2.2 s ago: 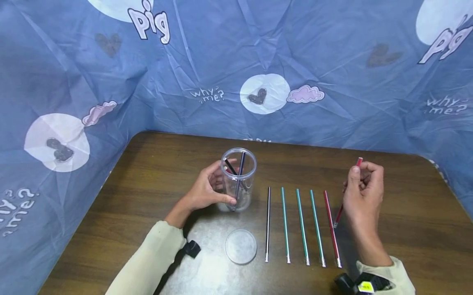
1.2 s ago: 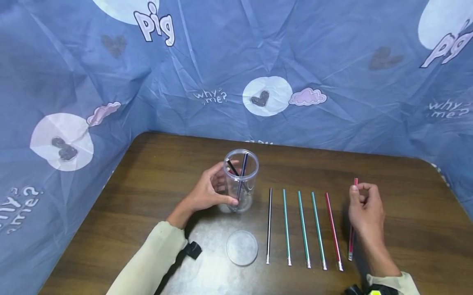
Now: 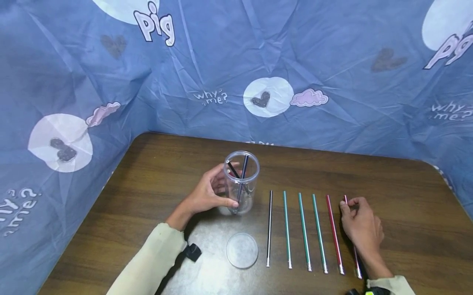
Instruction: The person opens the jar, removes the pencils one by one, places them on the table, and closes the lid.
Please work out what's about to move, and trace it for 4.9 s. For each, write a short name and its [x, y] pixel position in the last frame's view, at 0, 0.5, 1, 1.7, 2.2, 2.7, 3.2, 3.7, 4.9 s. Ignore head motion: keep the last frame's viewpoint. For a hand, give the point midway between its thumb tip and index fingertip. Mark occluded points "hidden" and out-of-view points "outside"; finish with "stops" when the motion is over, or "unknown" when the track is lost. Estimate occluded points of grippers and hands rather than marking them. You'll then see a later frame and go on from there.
red pencil: [238, 184] [238, 184] [238, 184] [238, 184] [238, 184] [238, 184] [238, 184] [238, 184] [232, 177]
right hand: [338, 200] [336, 203] [336, 204] [337, 204] [339, 202] [326, 191] [282, 187] [246, 177] [229, 175]

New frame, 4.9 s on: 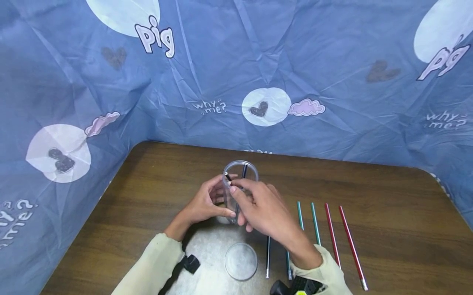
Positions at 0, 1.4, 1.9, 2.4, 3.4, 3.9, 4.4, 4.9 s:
red pencil: [231, 185] [247, 177] [262, 176] [277, 174] [317, 174] [318, 183] [327, 195] [338, 201]
right hand: [227, 183] [247, 169] [271, 165] [289, 166] [333, 162] [327, 158] [330, 167] [339, 172]

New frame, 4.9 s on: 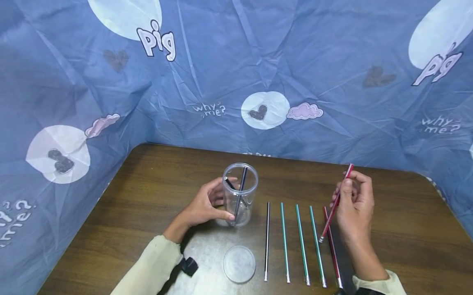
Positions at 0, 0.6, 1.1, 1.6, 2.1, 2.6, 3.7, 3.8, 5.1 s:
red pencil: [336, 203] [348, 215] [363, 230] [369, 247] [368, 247] [367, 246] [366, 246] [367, 247] [360, 251]
right hand: [337, 174] [340, 187] [350, 201] [351, 215] [350, 216] [349, 215] [348, 214] [348, 214] [338, 197]

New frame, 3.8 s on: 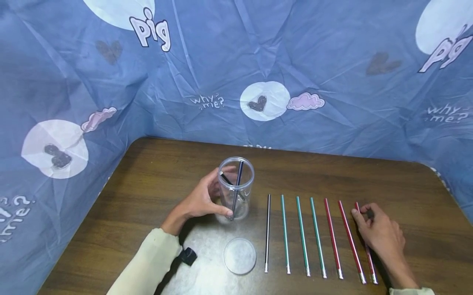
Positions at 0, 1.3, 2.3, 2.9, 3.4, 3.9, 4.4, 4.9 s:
red pencil: [367, 243] [358, 250] stops
black pencil: [234, 187] [234, 187] [234, 187] [234, 187] [234, 187] [226, 180] [228, 182] [236, 181]
right hand: [349, 206] [339, 189] [275, 189] [247, 181] [228, 181] [224, 179] [225, 183] [231, 178]

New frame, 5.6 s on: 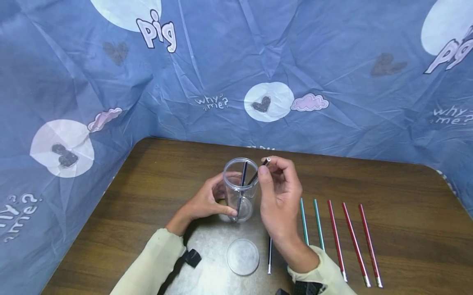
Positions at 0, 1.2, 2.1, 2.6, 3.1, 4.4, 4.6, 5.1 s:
black pencil: [253, 179] [306, 152] [318, 178] [332, 193] [350, 203] [393, 237] [397, 240] [402, 251]
right hand: [259, 164] [328, 135] [339, 152] [350, 168] [368, 179] [392, 203] [390, 204] [382, 210]

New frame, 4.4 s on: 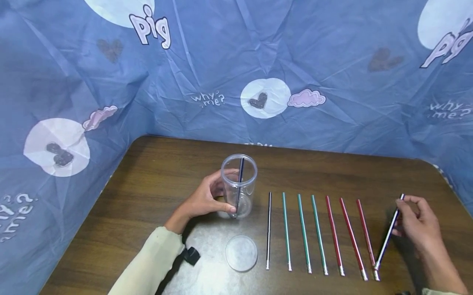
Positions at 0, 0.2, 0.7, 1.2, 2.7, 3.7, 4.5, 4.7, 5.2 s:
black pencil: [389, 232] [392, 235] [397, 245] [390, 247] [388, 246] [388, 247] [383, 250] stops
right hand: [388, 199] [386, 199] [379, 205] [375, 206] [371, 205] [373, 204] [357, 191] [336, 188] [284, 180]

